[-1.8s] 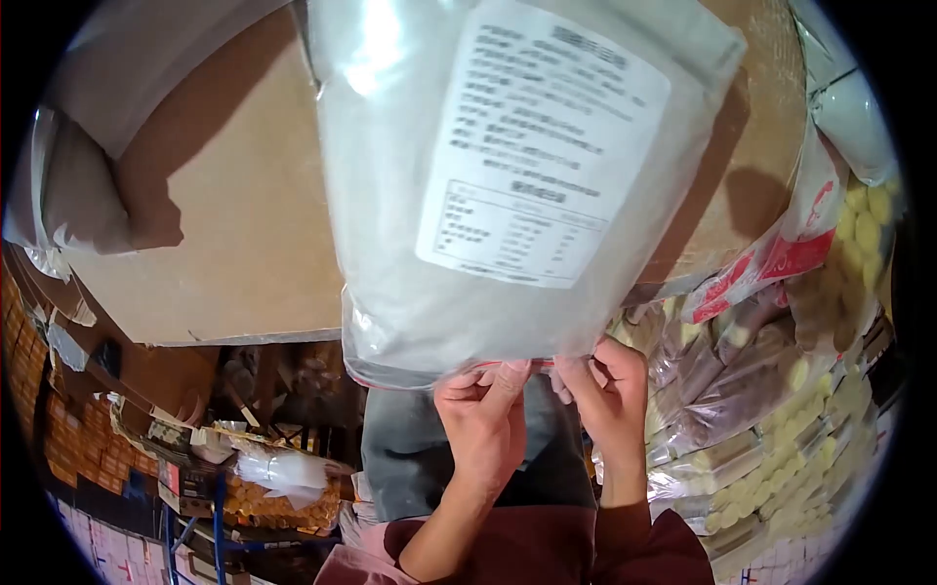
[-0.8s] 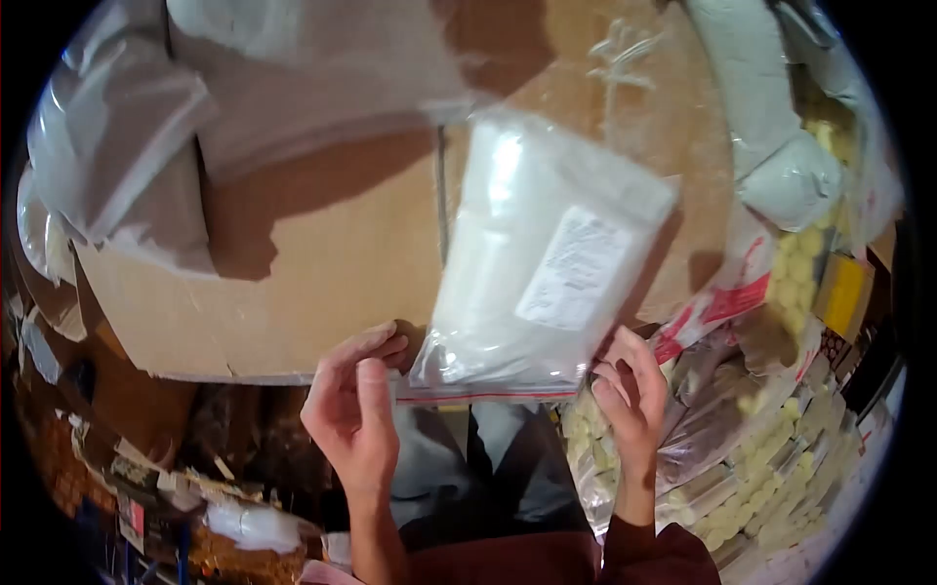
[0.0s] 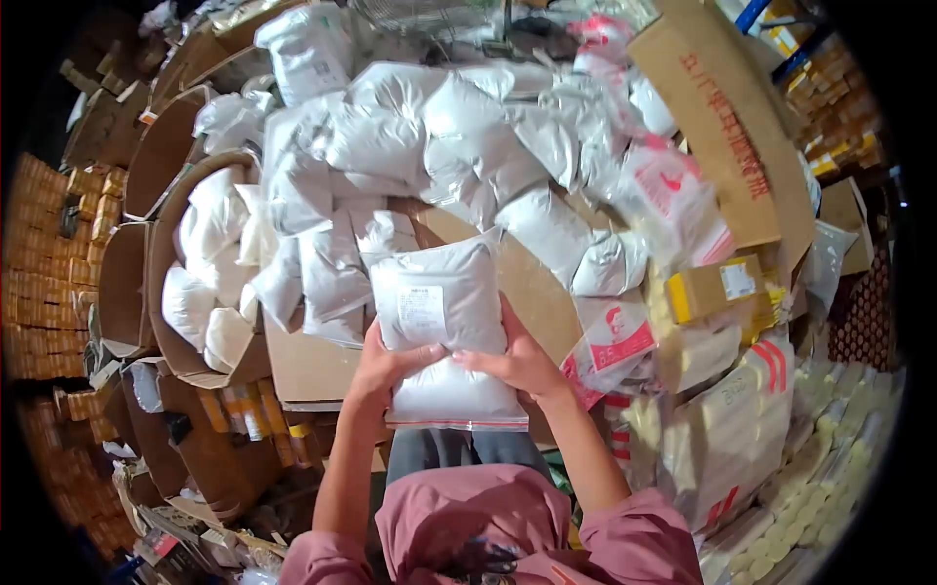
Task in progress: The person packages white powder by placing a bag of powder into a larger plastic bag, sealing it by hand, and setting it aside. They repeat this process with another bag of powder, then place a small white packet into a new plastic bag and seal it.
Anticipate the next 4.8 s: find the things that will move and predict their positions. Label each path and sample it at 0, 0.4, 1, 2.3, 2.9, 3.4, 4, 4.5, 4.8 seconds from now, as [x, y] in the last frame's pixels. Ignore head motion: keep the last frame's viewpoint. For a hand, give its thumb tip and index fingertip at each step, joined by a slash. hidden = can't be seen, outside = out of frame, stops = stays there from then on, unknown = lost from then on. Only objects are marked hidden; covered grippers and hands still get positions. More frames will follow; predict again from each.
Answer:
labeled zip bag of white powder: [444, 333] [345, 355] [350, 372] [280, 387] [309, 397] [83, 309] hidden hidden hidden
left hand: [443, 351]/[426, 310] [291, 386]/[262, 305] [396, 554]/[292, 398] [200, 334]/[214, 337] [247, 392]/[260, 367] [79, 355]/[79, 363] [336, 471]/[341, 477] [193, 248]/[200, 240] [292, 234]/[306, 228]
right hand: [462, 361]/[476, 288] [366, 478]/[357, 292] outside/[347, 380] [211, 346]/[230, 335] [260, 394]/[274, 373] [81, 295]/[92, 278] [496, 405]/[502, 404] [517, 483]/[515, 480] [569, 432]/[569, 434]

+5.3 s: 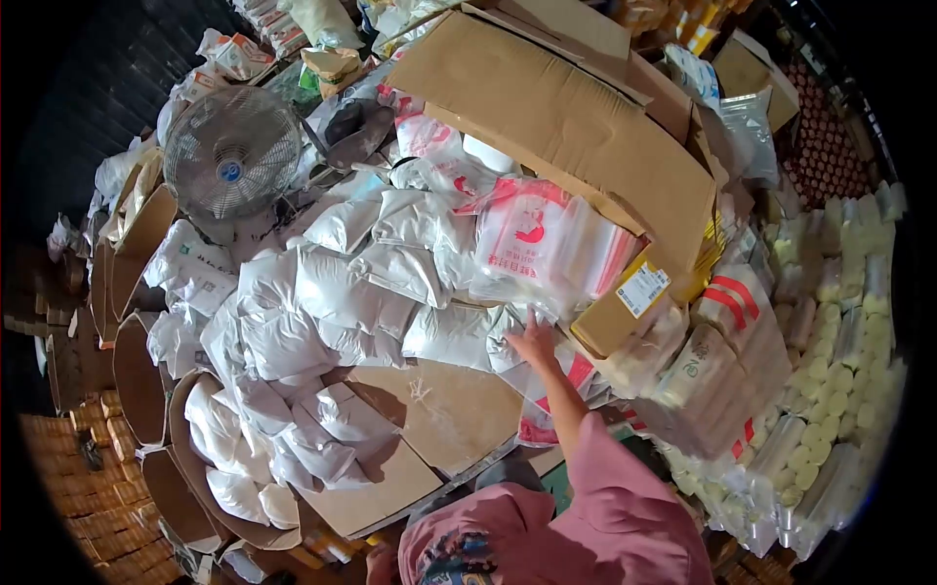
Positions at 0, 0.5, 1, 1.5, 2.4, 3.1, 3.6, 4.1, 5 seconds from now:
small white powder packet: [505, 336] [503, 356] [448, 402] [397, 415] stops
clear plastic zip bag: hidden hidden hidden hidden [574, 272] [410, 480] [370, 539] [393, 539] [362, 537]
left hand: [391, 542]/[394, 540] [400, 495]/[402, 487] [393, 512]/[398, 508] [400, 536]/[403, 534] [407, 504]/[409, 502] [424, 497]/[428, 496] [398, 532]/[391, 522] [387, 537]/[400, 525] [371, 548]/[377, 540]
right hand: [509, 332]/[531, 310] [509, 323]/[520, 314] [433, 421]/[436, 417] [519, 399]/[525, 403] [584, 258]/[586, 258] [432, 509]/[432, 501] [415, 520]/[411, 513] [404, 539]/[397, 532] [389, 552]/[377, 537]

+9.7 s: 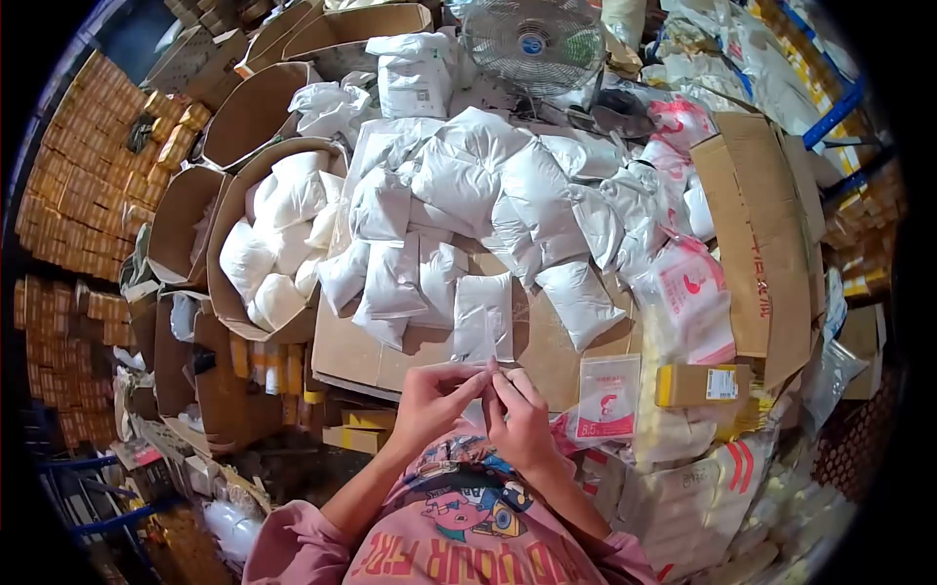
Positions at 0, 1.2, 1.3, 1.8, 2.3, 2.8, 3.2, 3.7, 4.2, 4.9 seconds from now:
clear plastic zip bag: [482, 366] [511, 367] [517, 368] [532, 378] [551, 378] [566, 386] [556, 385] [547, 381] [542, 384] [535, 416]
left hand: [481, 377]/[486, 370] [485, 381]/[487, 382] [483, 381]/[486, 382] [486, 386]/[488, 388] [495, 399]/[504, 381] [516, 437]/[524, 396] [506, 426]/[512, 407] [510, 423]/[506, 407] [494, 402]/[498, 398] [485, 423]/[487, 421]
right hand: [491, 392]/[491, 361] [490, 396]/[491, 371] [494, 396]/[492, 372] [495, 402]/[497, 384] [515, 401]/[509, 394] [523, 398]/[523, 400] [514, 394]/[519, 402] [514, 389]/[513, 399] [505, 404]/[508, 413] [492, 435]/[502, 432]

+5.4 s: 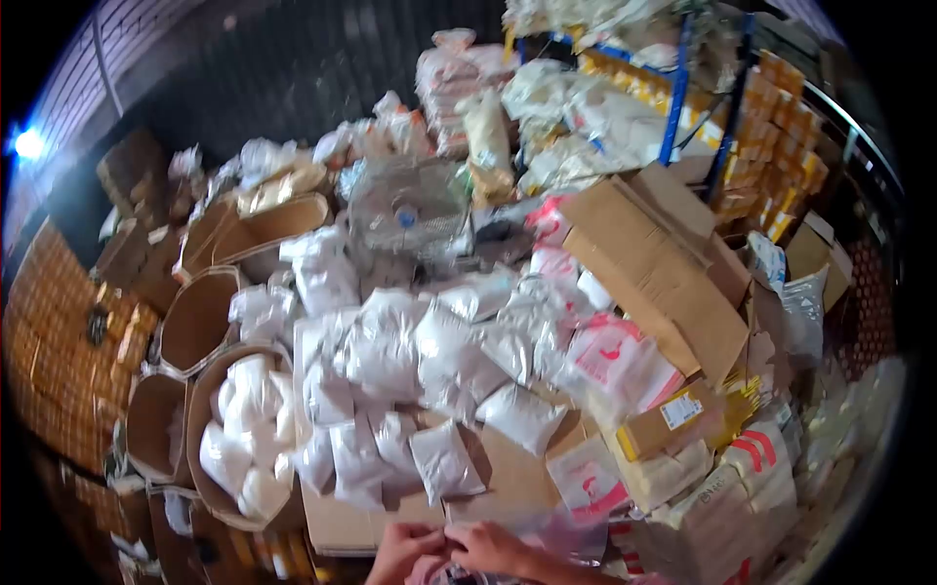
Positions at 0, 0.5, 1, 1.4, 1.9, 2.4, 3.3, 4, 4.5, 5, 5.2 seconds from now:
clear plastic zip bag: [539, 535] [514, 522] [500, 514] [549, 484] [580, 403] hidden hidden hidden hidden hidden hidden
left hand: [442, 536]/[448, 537] [442, 523]/[450, 527] [421, 533]/[426, 534] [399, 569]/[403, 570] [404, 566]/[405, 566] [419, 533]/[421, 539] [638, 525]/[647, 503] [592, 493]/[600, 470] [489, 415]/[539, 401] [397, 549]/[399, 555] outside
right hand: [452, 547]/[451, 539] [455, 544]/[452, 524] [521, 494]/[519, 495] [555, 459]/[559, 459] [560, 395]/[559, 391] [561, 452]/[556, 457] [644, 522]/[641, 503] [625, 474]/[608, 456] [643, 430]/[603, 402] [556, 403]/[555, 405] [548, 374]/[544, 392]

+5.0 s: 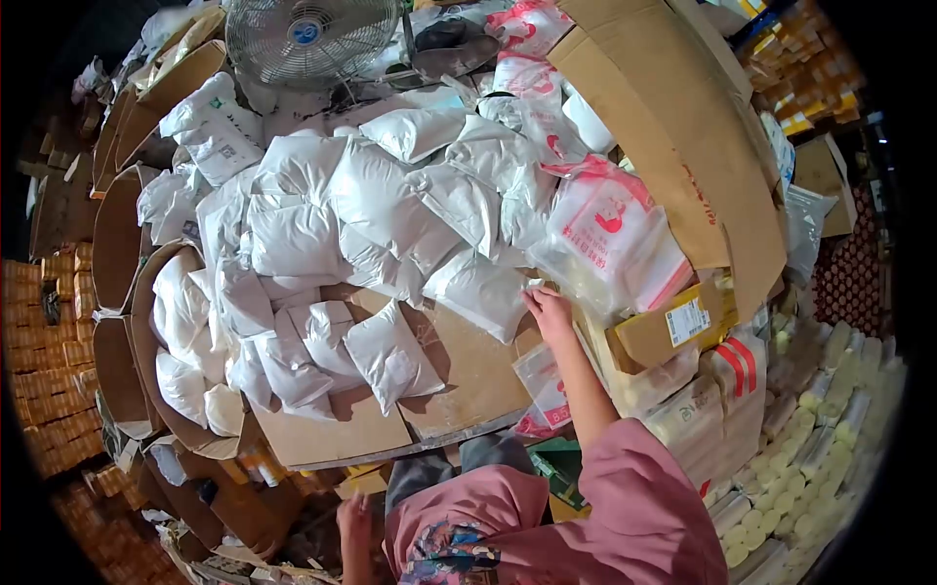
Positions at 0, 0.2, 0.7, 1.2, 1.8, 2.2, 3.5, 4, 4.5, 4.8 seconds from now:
clear zip bag with red strip: hidden [567, 279] [424, 389] [310, 551] outside outside outside outside outside outside
left hand: [358, 486]/[362, 494] [357, 536]/[362, 541] [348, 503]/[353, 505] [312, 534]/[322, 529] outside outside outside outside outside outside
right hand: [533, 287]/[530, 286] [523, 250]/[516, 266] [431, 402]/[430, 401] [371, 551]/[349, 530] outside outside outside outside outside outside

